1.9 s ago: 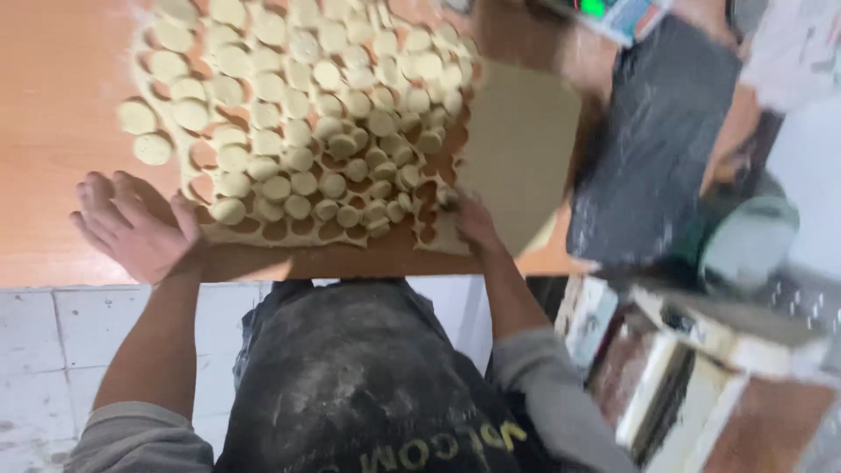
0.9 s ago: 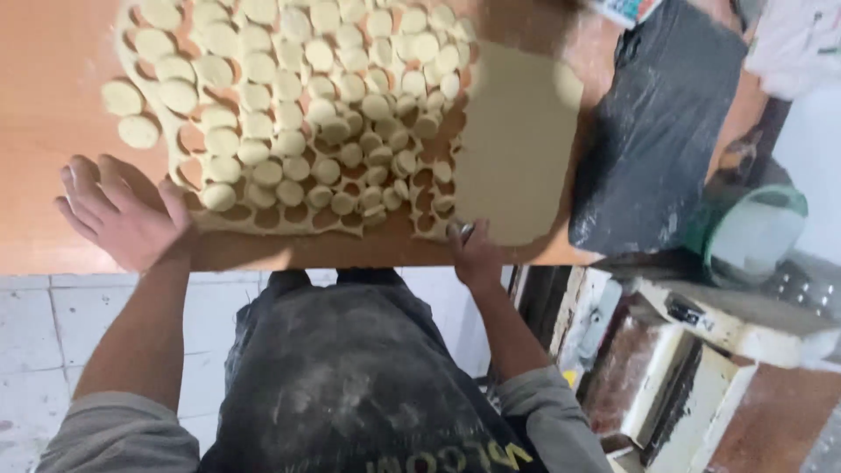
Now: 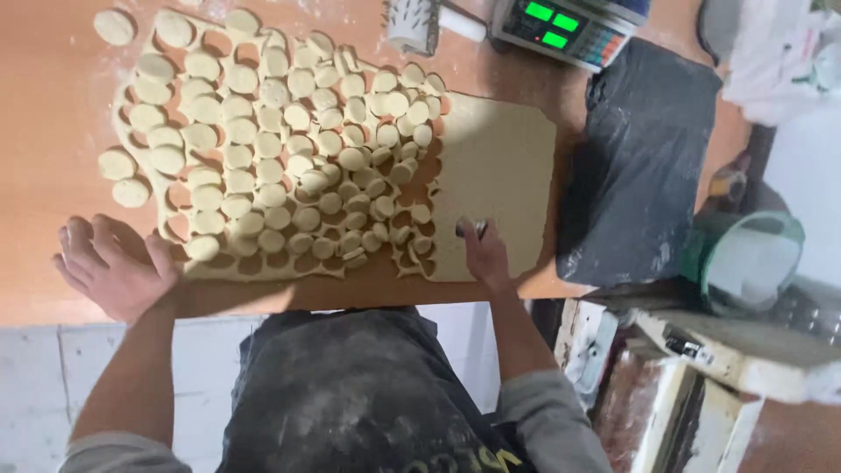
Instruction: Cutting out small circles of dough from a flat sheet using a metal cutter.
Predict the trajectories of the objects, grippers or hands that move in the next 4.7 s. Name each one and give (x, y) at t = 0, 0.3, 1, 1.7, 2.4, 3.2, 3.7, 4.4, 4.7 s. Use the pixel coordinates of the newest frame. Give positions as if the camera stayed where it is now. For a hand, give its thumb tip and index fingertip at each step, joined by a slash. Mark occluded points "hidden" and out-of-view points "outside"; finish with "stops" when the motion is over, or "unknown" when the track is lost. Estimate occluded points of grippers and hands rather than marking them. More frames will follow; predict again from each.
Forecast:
small round metal dough cutter: (470, 229) (483, 124) (480, 105) (474, 145) (468, 173) (462, 199) (474, 194) (474, 228) (448, 237)
left hand: (145, 242)/(100, 227) (151, 238)/(109, 218) (157, 222)/(114, 204) (154, 236)/(112, 219) (155, 247)/(111, 226) (150, 244)/(104, 225) (149, 244)/(103, 223) (157, 247)/(118, 230) (156, 250)/(112, 227)
right hand: (470, 226)/(493, 223) (467, 124)/(492, 121) (478, 111)/(487, 123) (463, 144)/(483, 143) (458, 169)/(479, 170) (448, 193)/(474, 186) (475, 185)/(480, 192) (471, 225)/(481, 227) (440, 237)/(464, 230)

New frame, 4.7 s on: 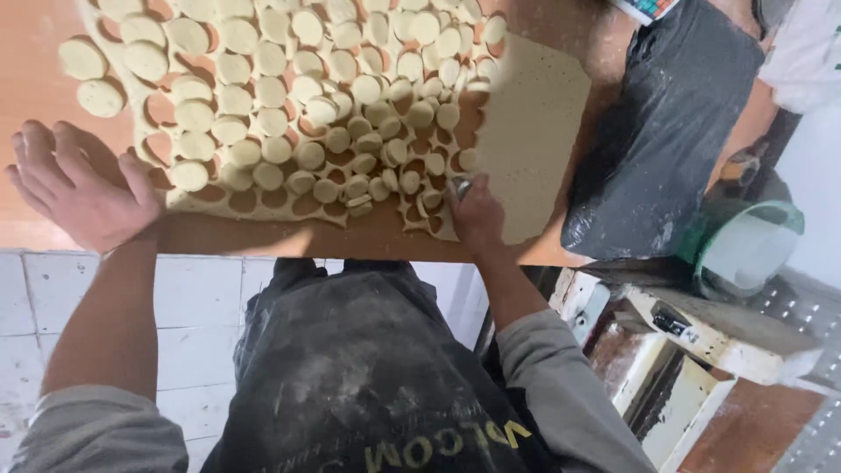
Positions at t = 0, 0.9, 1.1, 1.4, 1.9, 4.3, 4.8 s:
small round metal dough cutter: (460, 188) (460, 212) (480, 204) (464, 222) (491, 213) (538, 63) (503, 96)
left hand: (126, 168)/(68, 134) (129, 167)/(69, 132) (113, 157)/(48, 127) (122, 171)/(60, 135) (133, 179)/(70, 144) unknown
right hand: (451, 187)/(477, 181) (445, 202)/(481, 196) (480, 196)/(477, 190) (453, 222)/(481, 216) (492, 208)/(491, 196) (559, 41)/(539, 61) (493, 88)/(525, 83)

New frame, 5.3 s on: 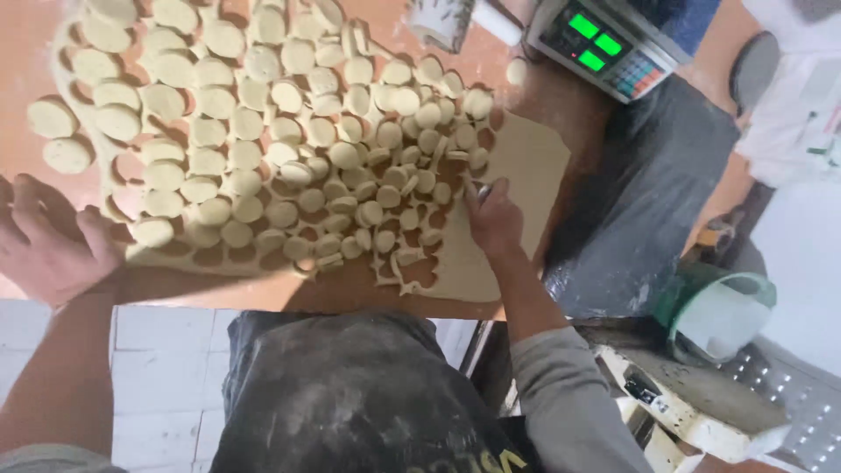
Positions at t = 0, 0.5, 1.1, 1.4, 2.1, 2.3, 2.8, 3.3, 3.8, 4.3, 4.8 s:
small round metal dough cutter: (481, 192) (492, 188) (492, 215) (465, 231) (460, 241) (460, 235) (454, 258) (469, 280) (455, 265) (500, 300) (552, 121)
left hand: (92, 214)/(31, 184) (81, 211)/(25, 180) (89, 222)/(35, 189) (90, 207)/(27, 175) (87, 214)/(29, 180) (83, 210)/(23, 175) (92, 218)/(28, 182) (91, 212)/(31, 174) (92, 189)/(36, 156) (331, 313)/(330, 288) (441, 288)/(455, 263)
right hand: (471, 182)/(497, 178) (499, 180)/(496, 189) (497, 204)/(484, 201) (454, 225)/(480, 225) (446, 241)/(473, 242) (451, 240)/(468, 236) (443, 253)/(472, 254) (457, 274)/(476, 279) (469, 261)/(476, 262) (495, 294)/(505, 293) (542, 127)/(570, 114)

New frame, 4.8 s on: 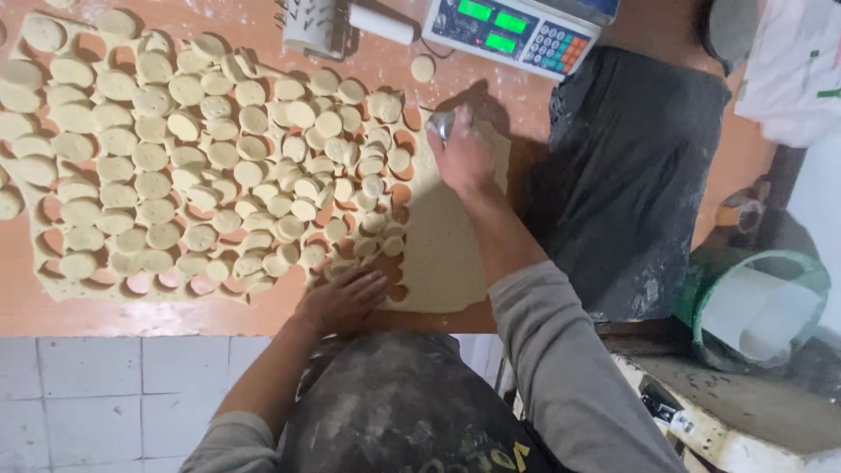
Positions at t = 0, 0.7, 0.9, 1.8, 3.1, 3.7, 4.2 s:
small round metal dough cutter: (442, 125) (443, 146) (422, 141) (412, 157) (418, 196) (415, 224) (413, 249)
right hand: (429, 132)/(461, 114) (434, 146)/(466, 138) (409, 145)/(448, 119) (420, 159)/(431, 150) (409, 209)/(437, 203) (406, 230)/(434, 209) (400, 257)/(434, 241)

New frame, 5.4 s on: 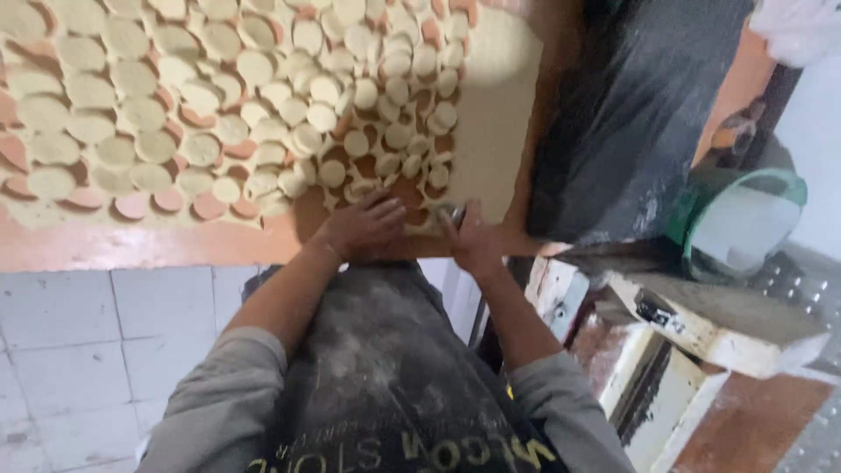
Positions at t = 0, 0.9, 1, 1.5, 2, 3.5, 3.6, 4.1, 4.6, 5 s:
small round metal dough cutter: (453, 214) (506, 182) (512, 145) outside (523, 8) (524, 56) (524, 32) (561, 37) (476, 100) (516, 97)
left hand: (390, 233)/(401, 216) (410, 233)/(416, 208) (418, 234)/(428, 208) (387, 225)/(411, 207) (391, 222)/(407, 207) (389, 228)/(405, 213) (391, 225)/(409, 214) (395, 231)/(409, 212) (398, 232)/(414, 210) (393, 240)/(407, 224)
right hand: (450, 211)/(474, 201) (495, 185)/(515, 176) (500, 153)/(523, 139) outside (513, 20)/(523, 14) (507, 44)/(504, 57) (532, 32)/(529, 45) (546, 49)/(563, 25) (466, 103)/(500, 83) (520, 85)/(503, 113)

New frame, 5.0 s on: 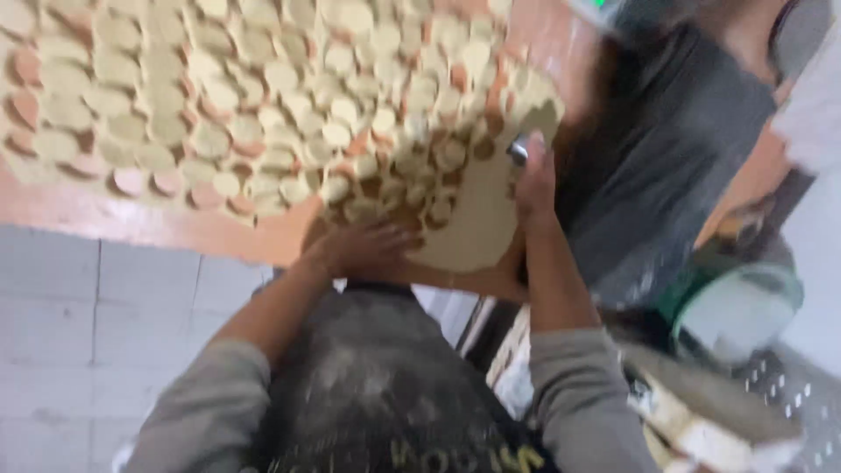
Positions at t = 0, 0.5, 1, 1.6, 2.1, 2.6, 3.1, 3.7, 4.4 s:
small round metal dough cutter: (520, 150) (470, 162) (469, 184) (468, 218) (477, 219) (448, 229) (447, 255) (491, 256) (543, 179)
left hand: (378, 268)/(396, 254) (384, 266)/(400, 244) (382, 262)/(396, 245) (382, 268)/(406, 246) (385, 269)/(405, 248) (383, 263)/(403, 245) (381, 273)/(398, 254) (382, 278)/(401, 258) (394, 267)/(409, 243)
right hand: (526, 140)/(506, 162) (462, 164)/(493, 154) (456, 191)/(493, 176) (460, 213)/(489, 208) (470, 220)/(481, 218) (458, 225)/(472, 229) (439, 258)/(464, 255) (497, 259)/(494, 270) (531, 183)/(552, 164)

